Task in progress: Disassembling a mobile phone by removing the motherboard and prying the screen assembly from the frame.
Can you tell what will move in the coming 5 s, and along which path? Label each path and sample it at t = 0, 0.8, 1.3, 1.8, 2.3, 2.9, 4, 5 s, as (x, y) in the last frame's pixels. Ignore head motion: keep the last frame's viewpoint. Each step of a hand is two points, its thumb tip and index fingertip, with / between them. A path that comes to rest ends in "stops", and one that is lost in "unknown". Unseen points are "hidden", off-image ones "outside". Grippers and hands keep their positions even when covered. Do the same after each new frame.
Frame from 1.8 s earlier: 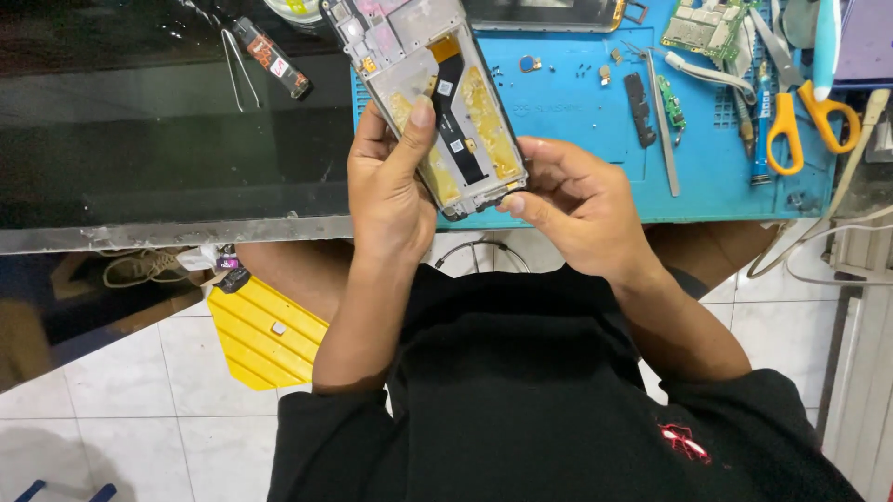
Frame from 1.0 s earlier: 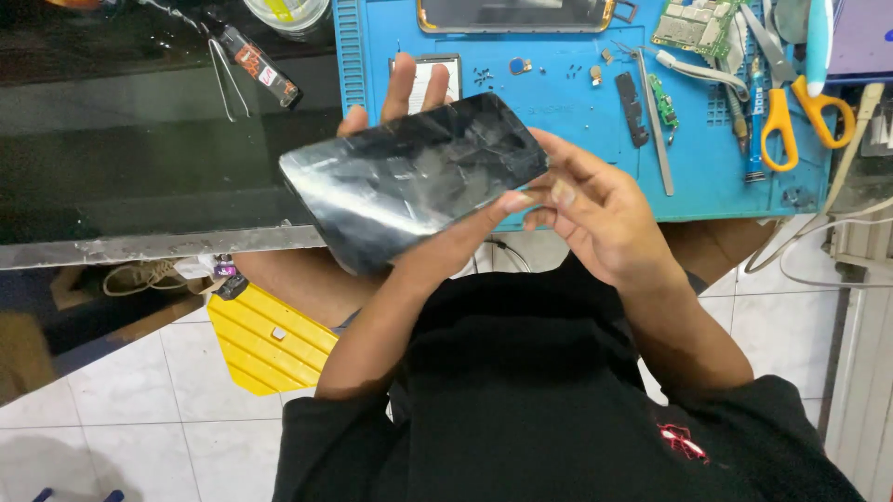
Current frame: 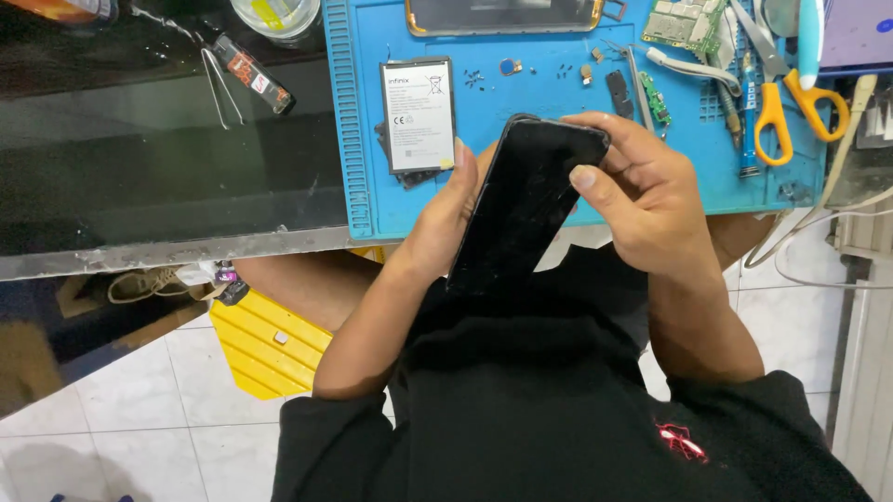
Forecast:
black phone display panel with orange flex cable: (522, 204) (521, 233) (516, 243) (521, 240) (567, 196) (549, 192) (470, 213) (499, 208)
gray phone mid-frame: (537, 188) (542, 195) (531, 213) (531, 215) (582, 169) (569, 165) (482, 172) hidden
left hand: (469, 144)/(545, 143) (493, 213)/(566, 166) (491, 221)/(560, 175) (484, 230)/(556, 167) (520, 188)/(517, 160) (578, 214)/(506, 160) (510, 241)/(420, 164) (517, 247)/(465, 153)
right hand: (576, 170)/(565, 125) (590, 191)/(602, 165) (597, 204)/(591, 190) (598, 199)/(589, 185) (635, 172)/(638, 164) (606, 180)/(618, 161) (655, 148)/(657, 137) (798, 73)/(805, 64)

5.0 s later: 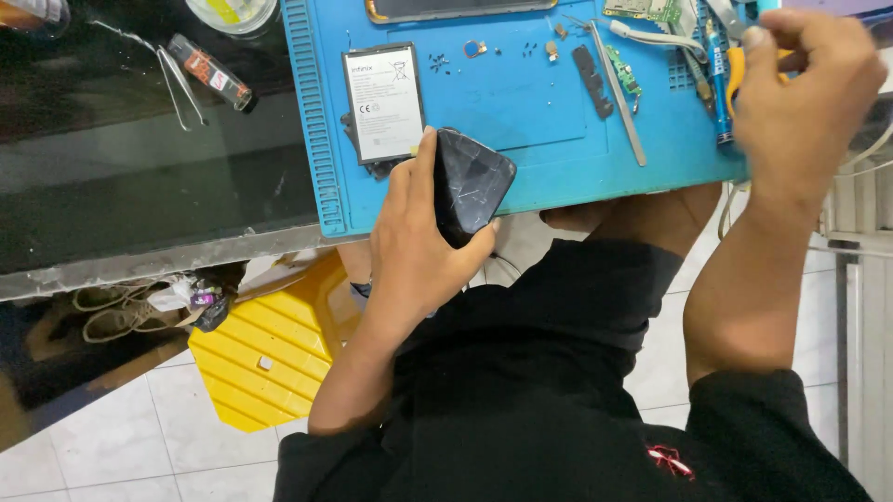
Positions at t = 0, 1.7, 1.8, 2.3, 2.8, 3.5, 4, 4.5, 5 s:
black phone display panel with orange flex cable: (469, 185) (497, 185) (503, 166) (505, 170) (533, 132) (497, 150) (498, 154) (508, 166) (521, 194)
gray phone mid-frame: hidden (515, 141) (521, 121) (518, 135) (547, 87) hidden hidden hidden (525, 156)
thin flat metal pry card: hidden hidden (740, 23) (691, 242) (714, 206) (604, 69) (591, 101) (598, 120) (693, 133)
left hand: (491, 226)/(428, 129) (539, 210)/(438, 131) (542, 183)/(444, 116) (544, 166)/(433, 155) (563, 138)/(447, 83) (515, 189)/(436, 94) (512, 188)/(443, 104) (521, 196)/(459, 120) (540, 207)/(464, 148)
right hand: (758, 27)/(763, 18) (803, 52)/(799, 22) outside/(770, 11) (657, 222)/(650, 184) (628, 133)/(673, 141) (544, 104)/(550, 94) (541, 112)/(547, 110) (549, 123)/(562, 119) (589, 145)/(600, 141)

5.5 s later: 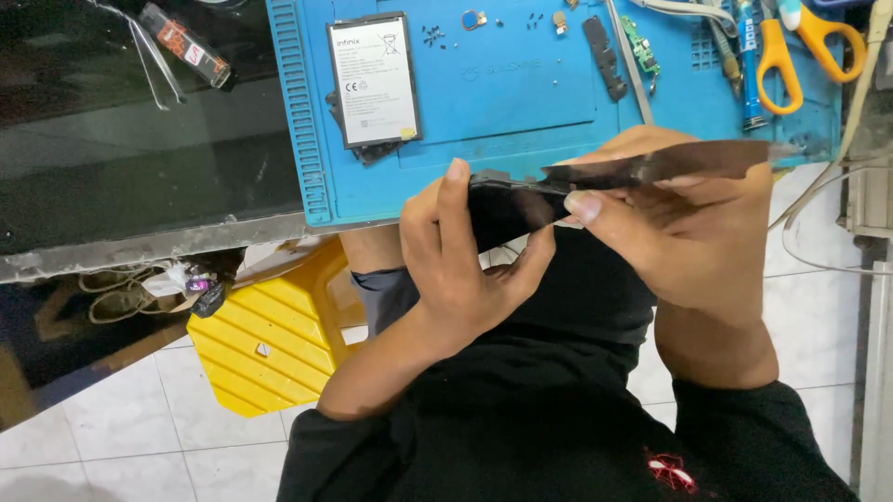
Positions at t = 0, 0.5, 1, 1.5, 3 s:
gray phone mid-frame: (508, 183) (515, 181) (505, 179) (520, 194) (522, 160)
thin flat metal pry card: (677, 162) (667, 151) (643, 154) (660, 177) (699, 170)
left hand: (536, 209)/(453, 173) (537, 214)/(468, 172) (526, 211)/(463, 172) (533, 217)/(482, 187) (541, 211)/(467, 154)
right hand: (570, 199)/(584, 175) (567, 192)/(587, 167) (546, 193)/(567, 177) (563, 211)/(574, 199) (590, 162)/(612, 148)

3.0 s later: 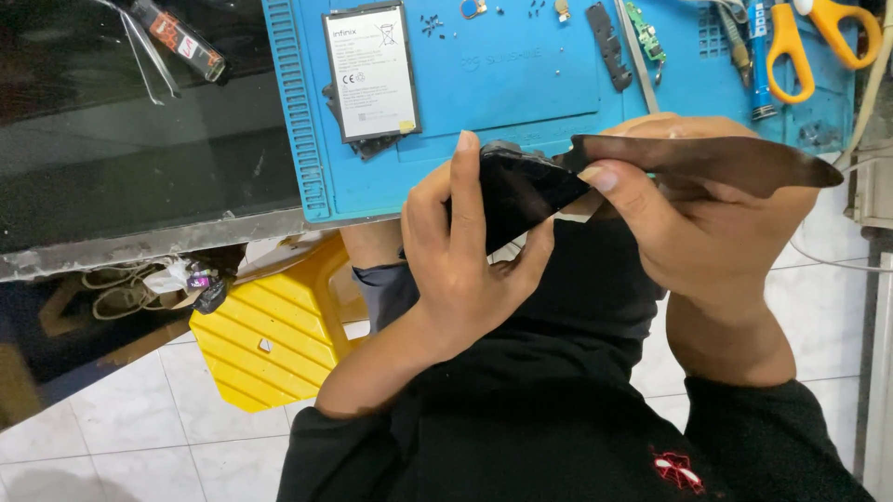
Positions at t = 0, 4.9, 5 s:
black phone display panel with orange flex cable: (522, 195) outside outside
gray phone mid-frame: (522, 153) outside outside
thin flat metal pry card: (705, 162) outside outside
left hand: (541, 206)/(464, 147) (614, 0)/outside (609, 8)/outside
right hand: (592, 154)/(615, 140) outside outside

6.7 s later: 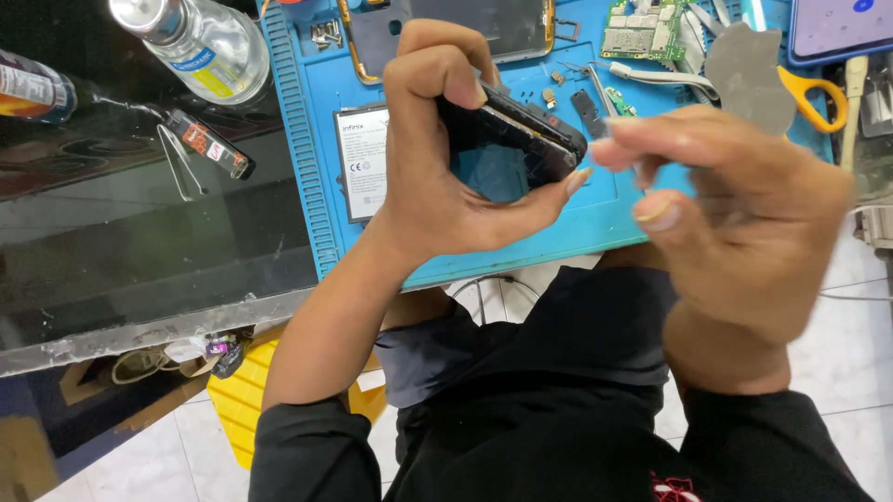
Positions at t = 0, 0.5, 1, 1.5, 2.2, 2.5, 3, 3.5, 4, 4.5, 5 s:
black phone display panel with orange flex cable: (505, 151) (500, 160) (500, 156) (493, 145) (414, 141) (434, 126) (562, 85) (560, 128) (548, 146) (540, 146) (541, 171)
gray phone mid-frame: (536, 119) (530, 125) (531, 112) (516, 107) (429, 113) (459, 103) (618, 77) (588, 98) (569, 103) (589, 100) (584, 119)
left hand: (576, 167)/(463, 96) (575, 182)/(467, 103) (571, 181)/(467, 97) (557, 175)/(457, 80) (347, 57)/outside (381, 51)/outside (505, 65)/outside (589, 246)/(636, 121) (581, 223)/(613, 123) (582, 144)/(607, 149) (589, 206)/(590, 144)
right hand: (648, 186)/(632, 127) (582, 143)/(582, 121) (584, 124)/(574, 100) (572, 132)/(547, 99) (521, 244)/(500, 167) (528, 232)/(528, 164) (677, 130)/(624, 181) (678, 110)/(668, 210) (681, 86)/(676, 199) (697, 116)/(658, 216) (676, 135)/(713, 230)

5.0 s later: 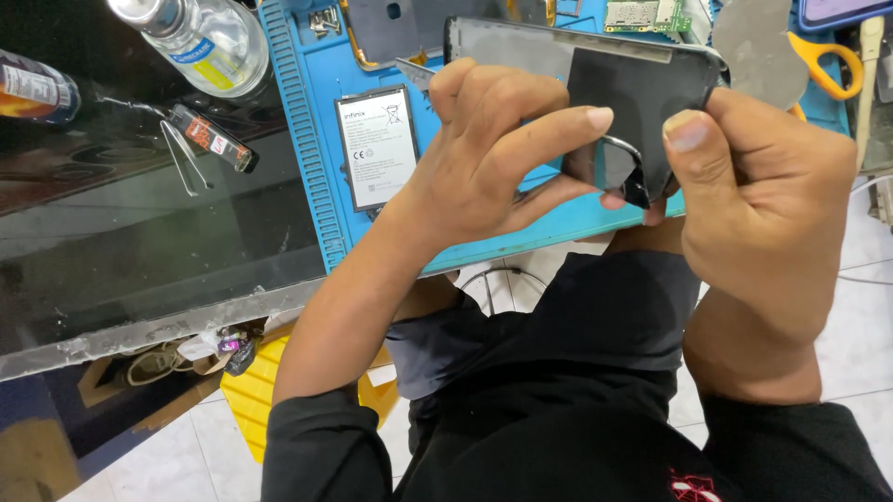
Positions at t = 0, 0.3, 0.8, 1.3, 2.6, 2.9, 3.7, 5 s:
black phone display panel with orange flex cable: (544, 151) (548, 156) (551, 157) (515, 139) (268, 97) (261, 95) (271, 93) (256, 91)
gray phone mid-frame: (586, 95) (580, 93) (622, 93) (603, 118) (688, 131) (697, 126) (729, 122) (699, 112)
left hand: (594, 185)/(594, 119) (611, 208)/(605, 110) (610, 216)/(606, 110) (566, 208)/(527, 59) (165, 134)/(195, 111) (158, 135)/(183, 121) (165, 112)/(176, 58) (176, 127)/(143, 52)
right hand: (682, 106)/(723, 203) (674, 120)/(716, 207) (658, 135)/(700, 212) (723, 89)/(731, 187) (854, 126)/(770, 143) (865, 127)/(780, 133) (883, 139)/(828, 131) (785, 147)/(799, 145)

